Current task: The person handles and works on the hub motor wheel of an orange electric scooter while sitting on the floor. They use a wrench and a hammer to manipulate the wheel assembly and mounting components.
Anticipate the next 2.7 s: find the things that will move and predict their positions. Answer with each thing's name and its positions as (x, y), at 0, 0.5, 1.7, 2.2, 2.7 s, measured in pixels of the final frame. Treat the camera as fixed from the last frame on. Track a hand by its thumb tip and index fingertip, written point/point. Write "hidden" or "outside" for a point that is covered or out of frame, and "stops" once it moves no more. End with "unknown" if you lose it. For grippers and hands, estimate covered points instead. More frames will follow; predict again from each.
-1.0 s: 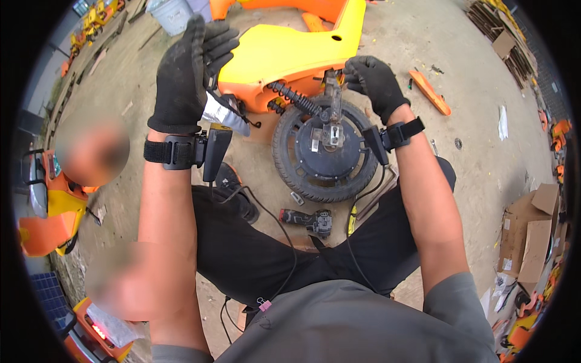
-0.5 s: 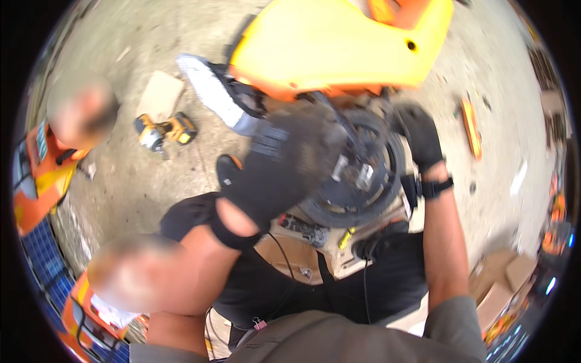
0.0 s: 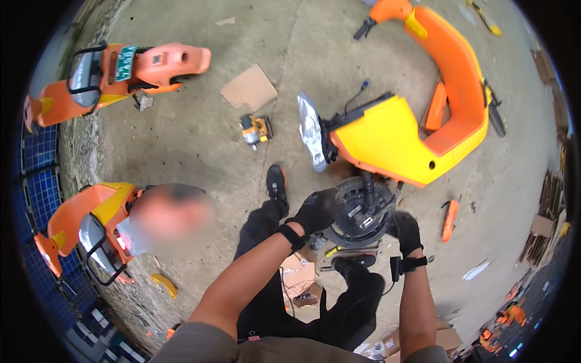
left hand: (339, 202)/(338, 196) (160, 246)/(161, 252) outside outside outside
right hand: (397, 217)/(394, 217) (426, 230)/(423, 235) (416, 63)/(411, 66) (386, 121)/(379, 114) (360, 128)/(356, 116)

